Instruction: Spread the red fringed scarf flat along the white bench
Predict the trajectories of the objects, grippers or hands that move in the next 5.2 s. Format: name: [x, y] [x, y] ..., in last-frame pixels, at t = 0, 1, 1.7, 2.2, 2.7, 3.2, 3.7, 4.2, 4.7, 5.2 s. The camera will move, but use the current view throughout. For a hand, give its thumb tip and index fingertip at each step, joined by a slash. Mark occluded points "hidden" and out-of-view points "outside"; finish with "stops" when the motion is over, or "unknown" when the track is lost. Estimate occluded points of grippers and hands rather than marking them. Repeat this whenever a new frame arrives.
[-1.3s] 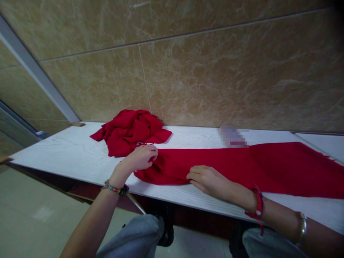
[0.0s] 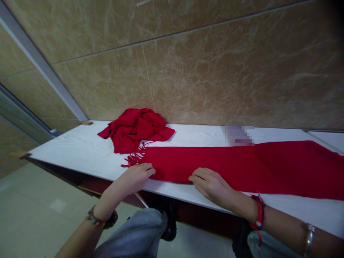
left hand: [146, 175]/[152, 176] [142, 175]/[148, 175] [140, 167]/[147, 170] [142, 176]/[147, 178] [139, 176]/[146, 180] [136, 180]/[145, 181] [158, 154]/[160, 148] [152, 152]/[159, 147] [156, 148]/[158, 146] [171, 157]/[174, 150]
right hand: [193, 181]/[190, 183] [193, 179]/[189, 183] [194, 181]/[191, 183] [193, 183]/[189, 184] [192, 189]/[190, 191] [193, 189]/[187, 189] [190, 188]/[185, 187] [191, 187]/[185, 188] [191, 185]/[184, 187] [188, 191]/[180, 182]

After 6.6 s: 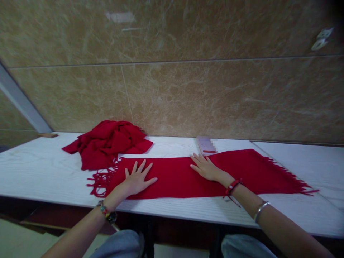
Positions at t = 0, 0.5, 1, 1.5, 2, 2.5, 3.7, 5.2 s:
red fringed scarf: [191, 176] [187, 176] [183, 176] [180, 175] [183, 175] [185, 175] [184, 169] [184, 169]
left hand: [156, 178]/[151, 164] [161, 183]/[158, 167] [162, 181]/[157, 166] [198, 173]/[192, 160] [197, 172]/[192, 160] [190, 176]/[187, 165] [166, 175]/[179, 172] [183, 181]/[183, 183]
right hand: [191, 166]/[191, 157] [191, 177]/[186, 165] [242, 163]/[236, 155] [234, 160]/[228, 153] [247, 158]/[241, 149] [219, 167]/[213, 155] [225, 184]/[212, 176] [207, 186]/[203, 182]

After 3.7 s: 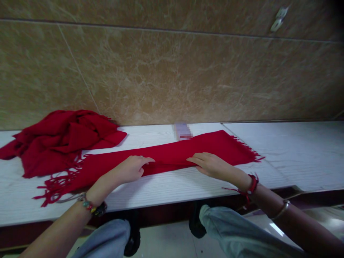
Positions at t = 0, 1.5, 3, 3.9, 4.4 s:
red fringed scarf: [159, 158] [159, 158] [161, 163] stops
left hand: [139, 168]/[155, 161] [158, 170]/[159, 172] [171, 169]/[170, 157] [149, 189]/[159, 178] [150, 187]/[161, 178]
right hand: [197, 166]/[186, 160] [181, 170]/[178, 168] [181, 179]/[178, 177] [185, 178]/[180, 177] [175, 183]/[166, 185]

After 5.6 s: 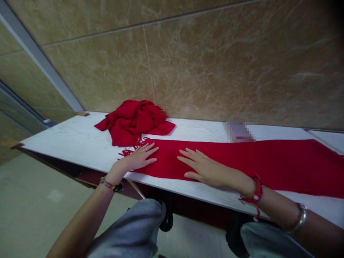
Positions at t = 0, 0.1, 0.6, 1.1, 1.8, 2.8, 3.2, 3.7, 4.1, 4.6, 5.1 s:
left hand: [155, 160]/[158, 149] [149, 161]/[153, 151] [145, 161]/[150, 164] [145, 167]/[149, 167] [145, 160]/[150, 160] [128, 170]/[135, 154] [133, 167]/[140, 156] [130, 167]/[136, 172] unknown
right hand: [184, 176]/[177, 159] [176, 180]/[169, 164] unknown

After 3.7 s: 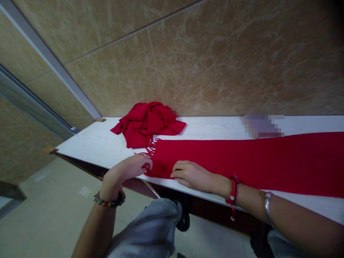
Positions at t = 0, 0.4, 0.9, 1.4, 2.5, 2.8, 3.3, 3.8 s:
right hand: [175, 179]/[172, 181] [175, 178]/[172, 179] [175, 175]/[176, 177] [175, 172]/[174, 174] [183, 177]/[176, 158] [185, 164]/[185, 148] [200, 157]/[200, 142] [201, 158]/[201, 144]

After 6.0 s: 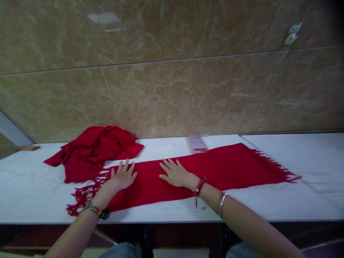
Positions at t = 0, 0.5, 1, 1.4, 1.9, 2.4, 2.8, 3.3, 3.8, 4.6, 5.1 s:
red fringed scarf: [180, 178] [177, 177] [178, 177] [178, 177] [183, 177] [183, 176] [184, 177] [183, 177] [181, 173] [227, 162] [227, 166]
left hand: [137, 171]/[134, 163] [155, 180]/[153, 166] [185, 189]/[180, 170] [169, 175]/[169, 164] [161, 163]/[162, 162] [160, 162]/[161, 162] [161, 161]/[163, 161] [162, 161]/[164, 161] [167, 154]/[166, 154] [239, 134]/[241, 132] [240, 140]/[243, 136]
right hand: [159, 175]/[160, 164] [216, 164]/[211, 155] [193, 187]/[186, 173] [193, 201]/[185, 187] [177, 201]/[171, 200] [169, 204]/[165, 203] [167, 202]/[159, 199] [171, 198]/[170, 200] [173, 189]/[172, 191] [289, 163]/[268, 153] [288, 168]/[267, 162]

